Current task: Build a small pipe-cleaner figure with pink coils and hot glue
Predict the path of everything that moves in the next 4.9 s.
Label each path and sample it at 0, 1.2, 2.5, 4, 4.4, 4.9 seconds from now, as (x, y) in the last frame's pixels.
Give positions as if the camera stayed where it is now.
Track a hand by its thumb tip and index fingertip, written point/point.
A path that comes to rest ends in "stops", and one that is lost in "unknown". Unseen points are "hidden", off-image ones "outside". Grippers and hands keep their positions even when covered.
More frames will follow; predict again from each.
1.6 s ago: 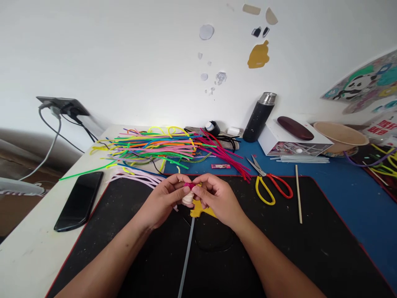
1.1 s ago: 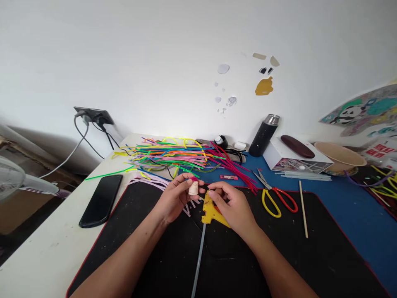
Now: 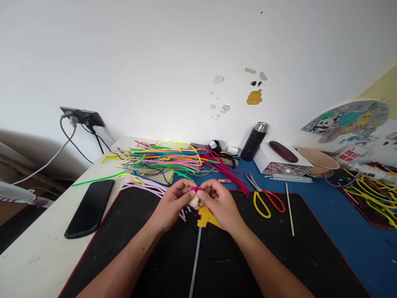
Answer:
pink and cream pipe-cleaner figure: (195, 196) (196, 194) (187, 189) stops
yellow hot glue gun: (205, 217) (205, 217) (205, 217) (211, 209) (203, 216) (205, 216)
left hand: (198, 191)/(197, 187) (201, 192)/(199, 192) (191, 183)/(189, 180) stops
right hand: (197, 191)/(201, 191) (197, 192)/(200, 193) (209, 193)/(209, 195) (215, 217)/(213, 206) (212, 227)/(206, 214) (216, 228)/(209, 215)

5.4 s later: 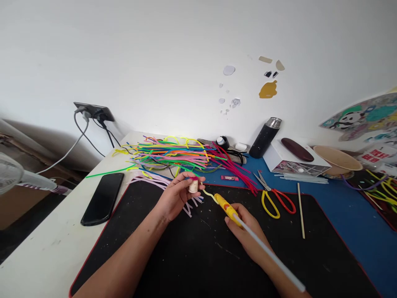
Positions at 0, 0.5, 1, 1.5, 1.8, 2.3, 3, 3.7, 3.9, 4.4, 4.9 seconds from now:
pink and cream pipe-cleaner figure: (194, 185) (197, 188) (203, 194) (203, 197) (206, 198) (208, 198) (207, 170) (199, 182) (197, 184) (193, 180) (192, 180)
yellow hot glue gun: (227, 209) (228, 209) (228, 206) (233, 202) (228, 201) (228, 197) (237, 205) (240, 198) (236, 189) (221, 188) (221, 190)
short pale yellow pipe cleaner: (208, 194) (208, 194) (208, 194) (208, 194) (208, 194) (217, 190) (219, 172) (209, 173) stops
left hand: (195, 180)/(193, 177) (199, 181)/(198, 180) (209, 195)/(208, 194) (210, 189)/(208, 189) (213, 190)/(211, 190) (215, 190)/(211, 190) (216, 171)/(212, 170) (200, 176)/(199, 173) (199, 178)/(197, 175) (193, 175)/(192, 172) (192, 175)/(192, 172)
right hand: (224, 217)/(226, 213) (224, 216)/(225, 212) (224, 213)/(225, 209) (227, 209)/(230, 205) (221, 208)/(224, 203) (221, 205)/(225, 200) (231, 212)/(232, 209) (232, 201)/(229, 202) (227, 192)/(222, 192) (213, 192)/(209, 196) (213, 193)/(209, 197)

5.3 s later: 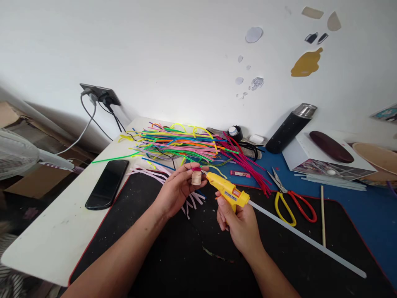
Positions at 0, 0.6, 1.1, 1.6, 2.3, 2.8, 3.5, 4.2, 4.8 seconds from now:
yellow hot glue gun: (228, 191) (224, 193) (223, 194) (222, 195) (222, 196) (222, 196) (226, 195) (227, 196) (228, 197)
left hand: (195, 170)/(199, 166) (197, 168)/(201, 169) (197, 170)/(202, 170) (198, 171)/(203, 169) (199, 172)/(203, 170) (196, 171)/(204, 170) (209, 184)/(206, 171) (206, 185)/(204, 170) (201, 182)/(199, 169)
right hand: (219, 194)/(214, 195) (215, 196)/(212, 199) (212, 199)/(211, 203) (213, 200)/(214, 205) (213, 200)/(212, 202) (212, 201)/(212, 202) (216, 198)/(215, 201) (217, 199)/(218, 205) (219, 200)/(218, 207)

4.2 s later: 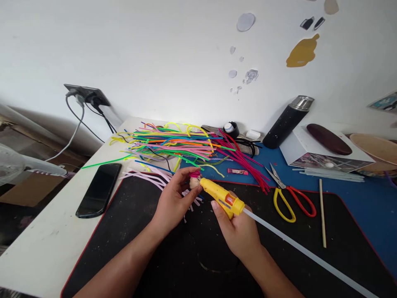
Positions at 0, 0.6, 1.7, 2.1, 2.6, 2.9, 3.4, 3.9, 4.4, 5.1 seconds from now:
pink and cream pipe-cleaner figure: (195, 181) (193, 178) (193, 177) (194, 178) (188, 173) (185, 173) (192, 179) (198, 184) (202, 187) (205, 186)
yellow hot glue gun: (223, 197) (225, 199) (227, 200) (227, 199) (230, 195) (225, 197) (218, 215) (214, 225) stops
left hand: (202, 187)/(199, 171) (197, 184)/(194, 170) (199, 185)/(189, 178) (200, 186)/(190, 178) (195, 179)/(183, 171) (192, 177)/(179, 169) (198, 184)/(187, 174) (203, 189)/(197, 181) (201, 194)/(202, 184) (202, 194)/(205, 182)
right hand: (214, 201)/(215, 207) (215, 202)/(215, 209) (216, 201)/(218, 209) (217, 201)/(218, 208) (220, 197)/(219, 202) (222, 206)/(222, 197) (229, 219)/(226, 211) (206, 190)/(209, 189) (200, 191)/(208, 176) (201, 188)/(203, 181)

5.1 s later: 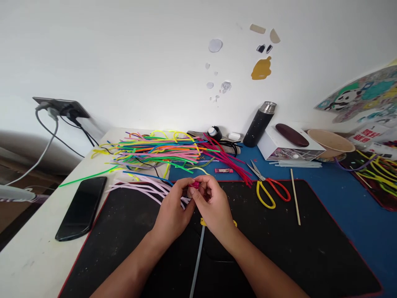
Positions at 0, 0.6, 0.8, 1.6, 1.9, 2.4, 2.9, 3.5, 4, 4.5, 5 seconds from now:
pink and cream pipe-cleaner figure: (195, 186) (194, 186) (194, 187) (194, 189) (195, 189) (196, 190) (196, 191) (196, 193) (197, 192) (200, 195) (199, 198)
left hand: (193, 194)/(194, 182) (195, 194)/(191, 182) (196, 194)/(189, 183) (197, 194)/(199, 184) (198, 195)/(199, 184) (201, 196)/(198, 184) (203, 198)/(198, 185) (203, 199)/(197, 185) (202, 198)/(198, 184) (192, 189)/(198, 184) (198, 195)/(200, 189)
right hand: (192, 188)/(193, 182) (193, 188)/(194, 182) (194, 186)/(194, 181) (195, 186)/(197, 181) (196, 186)/(197, 181) (200, 185)/(198, 181) (202, 186)/(198, 182) (202, 186)/(197, 183) (202, 187)/(192, 186) (204, 186)/(197, 194) (202, 186)/(196, 199)

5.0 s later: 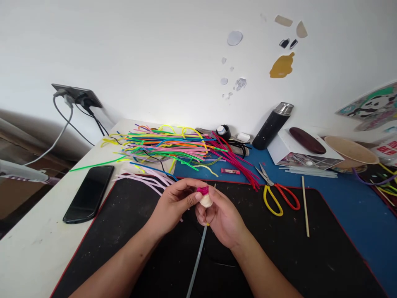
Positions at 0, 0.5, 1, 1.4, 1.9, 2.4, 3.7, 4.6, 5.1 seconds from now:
right hand: (209, 185)/(201, 198) (206, 187)/(198, 198) (206, 187)/(197, 198) (206, 187)/(195, 194) (208, 186)/(201, 190) (205, 188)/(198, 191) (202, 190)/(200, 190) (200, 194)/(202, 192) (200, 197)/(201, 192)

